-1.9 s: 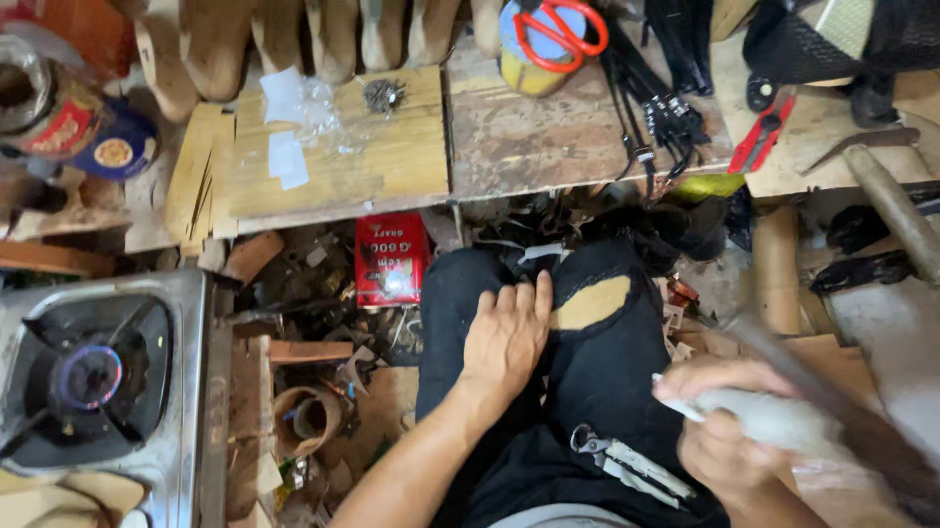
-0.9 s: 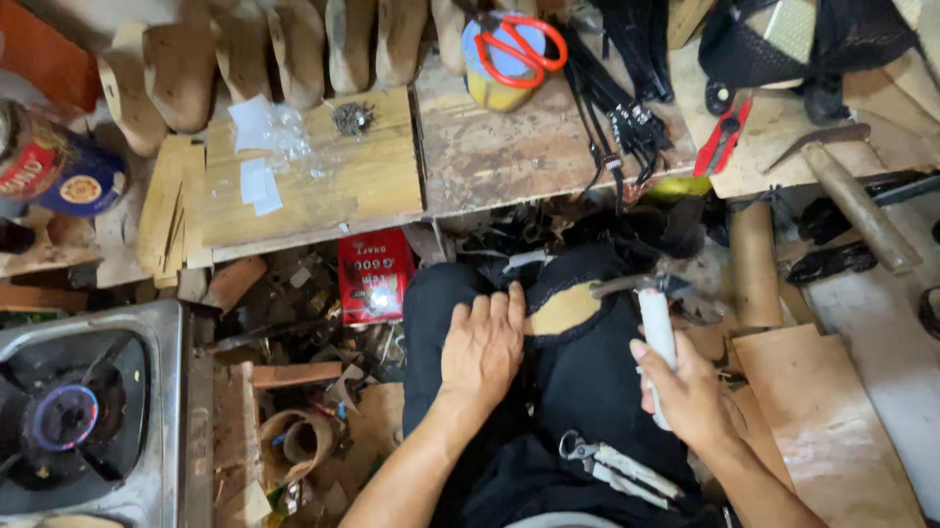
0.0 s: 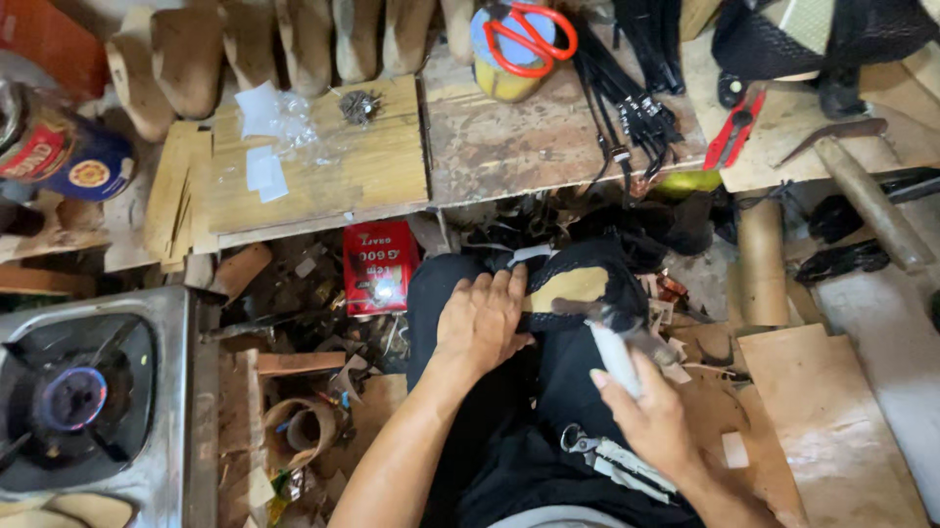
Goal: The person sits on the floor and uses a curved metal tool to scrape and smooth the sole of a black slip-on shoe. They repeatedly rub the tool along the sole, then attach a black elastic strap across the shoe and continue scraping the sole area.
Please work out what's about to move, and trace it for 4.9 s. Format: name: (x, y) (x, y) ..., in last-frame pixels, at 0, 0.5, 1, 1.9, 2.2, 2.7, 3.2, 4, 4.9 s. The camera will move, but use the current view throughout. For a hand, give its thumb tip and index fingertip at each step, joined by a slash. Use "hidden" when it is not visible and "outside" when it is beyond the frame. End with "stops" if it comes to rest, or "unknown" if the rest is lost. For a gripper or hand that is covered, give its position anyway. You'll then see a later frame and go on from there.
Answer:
cobbler's hammer with white wrapped handle: (615, 349) (826, 488) (578, 475) (512, 143) (525, 156) stops
black mesh shoe on wooden last: (535, 298) (486, 269) (447, 274) (468, 339) (478, 350) (537, 357) (549, 419) (611, 468) (540, 355)
left hand: (529, 343)/(521, 263) (459, 292)/(511, 278) (404, 265)/(477, 257) (435, 310)/(508, 300) (440, 319)/(513, 314) (487, 332)/(549, 325) (506, 422)/(495, 342) (618, 520)/(597, 425) (469, 401)/(444, 363)
right hand: (604, 379)/(614, 351) (841, 477)/(891, 440) (596, 489)/(581, 439) (522, 177)/(512, 129) (519, 227)/(517, 188) (530, 419)/(540, 324) (552, 414)/(523, 316) (638, 512)/(641, 425) (653, 337)/(637, 318)

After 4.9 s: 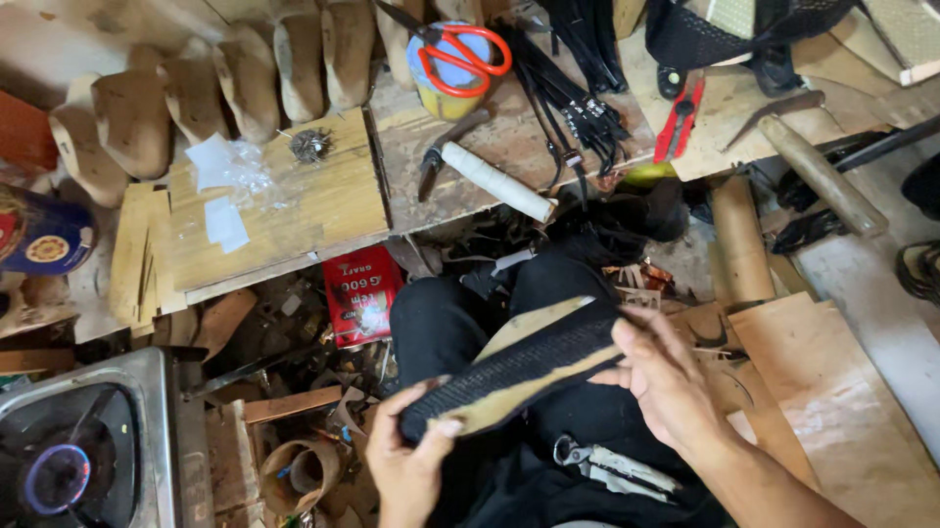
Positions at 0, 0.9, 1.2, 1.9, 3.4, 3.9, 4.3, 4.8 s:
black mesh shoe on wooden last: (517, 367) (509, 399) (519, 397) (607, 402) stops
black strap with metal buckle: hidden hidden (557, 126) (571, 128) (557, 310) (633, 370) (632, 388) (623, 404)
left hand: (457, 421)/(428, 386) (436, 418)/(402, 397) (428, 409)/(425, 389) (608, 295)/(595, 268) (549, 349)/(566, 364) (628, 495)/(559, 372) (594, 465)/(556, 410) (538, 402)/(561, 396)
right hand: (629, 332)/(613, 314) (528, 150)/(558, 142) (545, 114)/(544, 110) (551, 125)/(548, 124) (574, 326)/(544, 291) (662, 369)/(640, 368) (664, 378)/(642, 381) (658, 398)/(632, 399)

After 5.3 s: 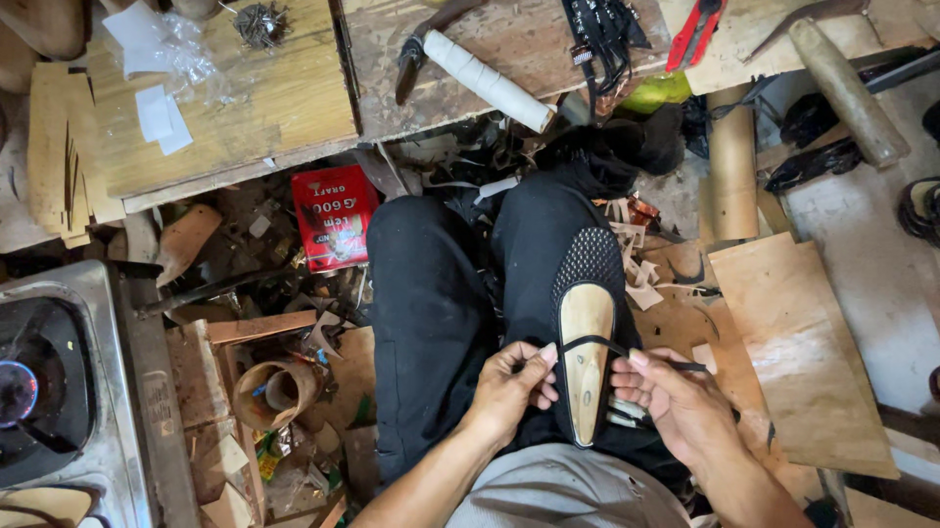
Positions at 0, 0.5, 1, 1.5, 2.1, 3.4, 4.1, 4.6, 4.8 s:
left hand: (549, 351)/(547, 369) (551, 352)/(547, 372) (548, 353)/(544, 369) (549, 353)/(541, 367) (550, 354)/(544, 366) (530, 374)/(535, 338) stops
right hand: (645, 359)/(633, 361) (635, 363)/(626, 361) (629, 359)/(623, 360) (628, 359)/(621, 360) (625, 362)/(619, 362) (636, 361)/(630, 359) stops

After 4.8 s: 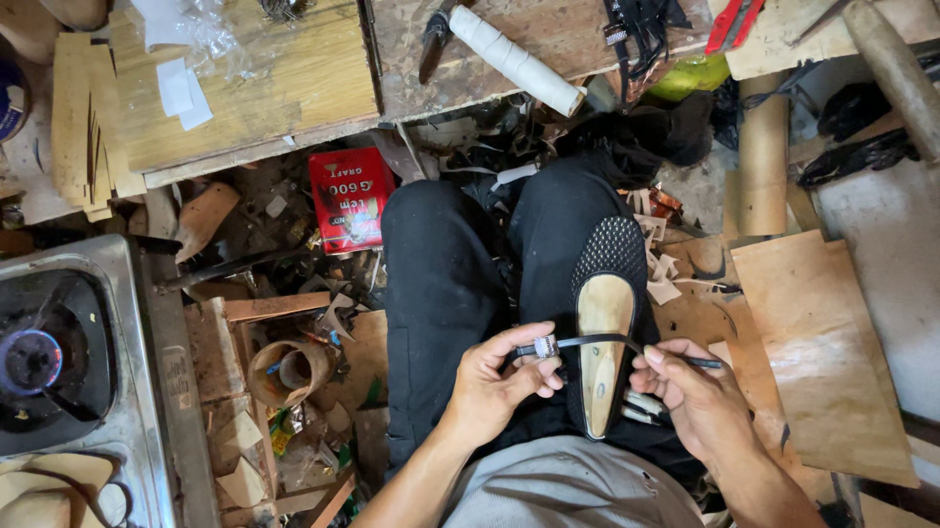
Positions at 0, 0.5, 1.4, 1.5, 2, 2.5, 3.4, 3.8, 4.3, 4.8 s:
black mesh shoe on wooden last: (605, 326) (605, 326) (605, 326) (605, 326) (605, 326) (605, 326) (566, 333) (547, 377) (545, 387) (578, 340)
black strap with metal buckle: (617, 339) (615, 340) (615, 333) (614, 334) (612, 340) (612, 339) (573, 362) (551, 416) (549, 436) (585, 411)
left hand: (546, 366)/(551, 331) (539, 349)/(548, 327) (554, 344)/(558, 357) (554, 345)/(559, 360) (553, 347)/(557, 360) (558, 343)/(559, 357) (530, 352)/(535, 358) (515, 391)/(525, 380) (520, 398)/(534, 374) (542, 388)/(532, 386)
right hand: (658, 355)/(650, 354) (659, 353)/(651, 351) (654, 359)/(648, 358) (654, 361)/(646, 360) (648, 361)/(641, 361) (645, 358)/(638, 358) (607, 370)/(603, 364) (605, 408)/(592, 402) (601, 417)/(611, 398) (615, 417)/(615, 365)

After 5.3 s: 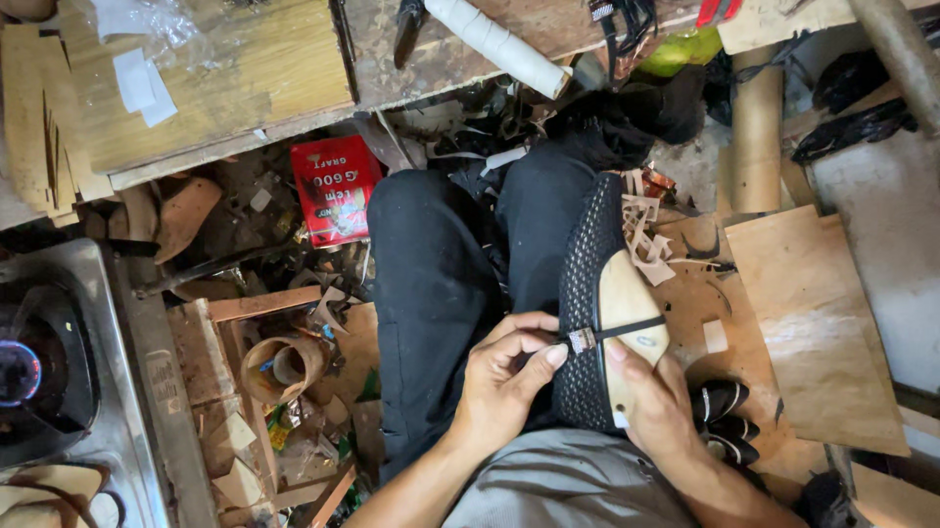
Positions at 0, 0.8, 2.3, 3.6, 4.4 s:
black mesh shoe on wooden last: (607, 308) (599, 305) (555, 316) (564, 272) (616, 275)
black strap with metal buckle: (629, 329) (620, 338) (560, 388) (591, 344) (584, 363)
left hand: (561, 355)/(557, 360) (557, 353)/(545, 361) (503, 356)/(496, 362) (522, 334)/(509, 342) (560, 366)/(543, 291)
right hand: (623, 354)/(601, 333) (596, 365)/(584, 349) (598, 360)/(600, 365) (623, 340)/(604, 299) (624, 361)/(600, 324)

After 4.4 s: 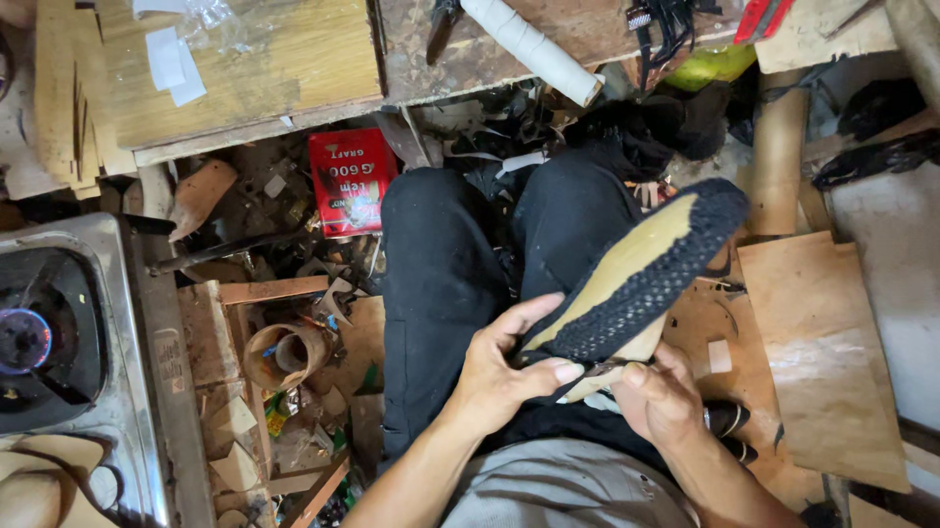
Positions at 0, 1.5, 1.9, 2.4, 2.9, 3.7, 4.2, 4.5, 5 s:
black mesh shoe on wooden last: (634, 286) (519, 275) (528, 277) (516, 294) (514, 294) (534, 286) (533, 285) (537, 284) (511, 254)
left hand: (572, 374)/(558, 298) (502, 331)/(484, 232) (505, 337)/(488, 241) (506, 337)/(488, 245) (507, 334)/(488, 240) (512, 334)/(499, 264) (509, 324)/(500, 264) (508, 320)/(501, 262) (493, 300)/(481, 230)
right hand: (635, 373)/(612, 335) (497, 309)/(489, 300) (498, 308)/(504, 291) (530, 292)/(526, 255) (511, 284)/(505, 268) (503, 299)/(500, 293) (506, 317)/(496, 295) (522, 329)/(505, 300) (567, 347)/(551, 311)

